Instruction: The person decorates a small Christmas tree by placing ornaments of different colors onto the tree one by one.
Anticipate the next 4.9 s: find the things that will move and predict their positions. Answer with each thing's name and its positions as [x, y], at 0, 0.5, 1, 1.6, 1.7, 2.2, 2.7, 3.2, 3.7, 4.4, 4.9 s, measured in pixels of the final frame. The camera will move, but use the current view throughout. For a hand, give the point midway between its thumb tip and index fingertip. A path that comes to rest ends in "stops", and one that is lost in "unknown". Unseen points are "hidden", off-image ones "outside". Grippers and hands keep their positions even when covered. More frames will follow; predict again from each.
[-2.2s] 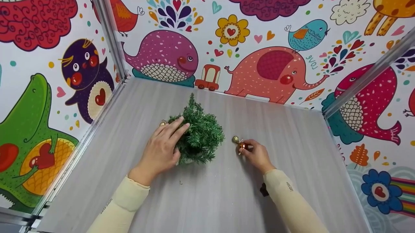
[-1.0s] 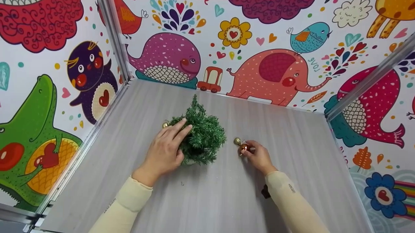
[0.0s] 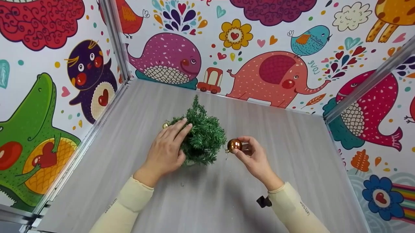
shiny copper ball ornament: [234, 146] [223, 148] [214, 150] [210, 149] [210, 150] [209, 151] [200, 159] [193, 163] [193, 165] [198, 156] [198, 154]
left hand: [185, 139] [185, 139] [187, 140] [195, 156] [197, 158] [193, 154] [192, 152] [194, 152] [195, 153] [193, 148] [192, 143]
right hand: [235, 148] [223, 150] [214, 152] [212, 152] [212, 152] [210, 155] [204, 161] [198, 160] [197, 159] [205, 149] [204, 145]

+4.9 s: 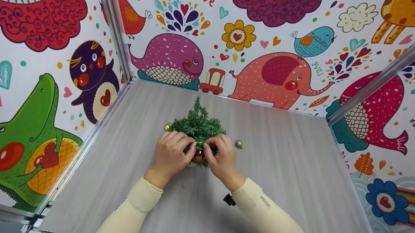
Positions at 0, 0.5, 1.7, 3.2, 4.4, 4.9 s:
left hand: [193, 145] [193, 147] [202, 139] [200, 141] [192, 137] [189, 135]
right hand: [206, 147] [205, 149] [227, 154] [239, 146] stops

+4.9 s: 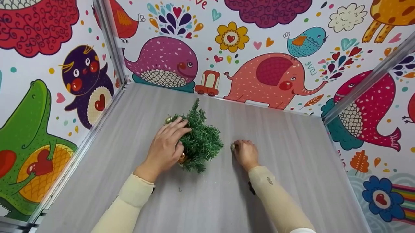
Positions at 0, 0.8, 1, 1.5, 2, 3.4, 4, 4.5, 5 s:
small gold ball ornament: [233, 147] [234, 147] [233, 147] [233, 147] [233, 147] [226, 152] [217, 155] [213, 155] [212, 155]
left hand: [184, 138] [183, 137] [182, 136] [183, 138] [184, 139] [184, 138] [188, 141] [198, 151] [203, 160]
right hand: [235, 148] [234, 149] [234, 148] [234, 148] [234, 149] [224, 154] [216, 158] [214, 157] [213, 158]

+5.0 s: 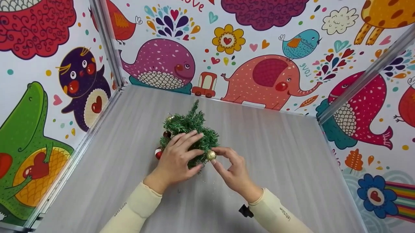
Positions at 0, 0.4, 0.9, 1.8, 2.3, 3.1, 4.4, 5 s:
small gold ball ornament: [211, 155] [211, 155] [211, 162] [197, 172] [195, 173] [192, 175] [196, 170] [197, 169]
left hand: [202, 161] [200, 160] [197, 160] [195, 165] [193, 168] [184, 172] [189, 160] [189, 160]
right hand: [212, 158] [212, 159] [212, 166] [201, 169] [198, 171] [198, 173] [202, 164] [201, 165]

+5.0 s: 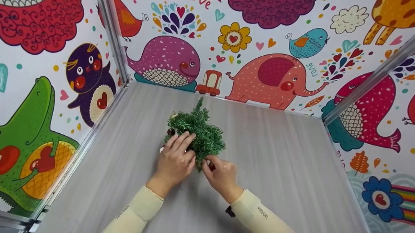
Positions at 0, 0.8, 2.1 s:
left hand: [192, 158] [193, 161] [154, 143]
right hand: [205, 163] [205, 166] [251, 158]

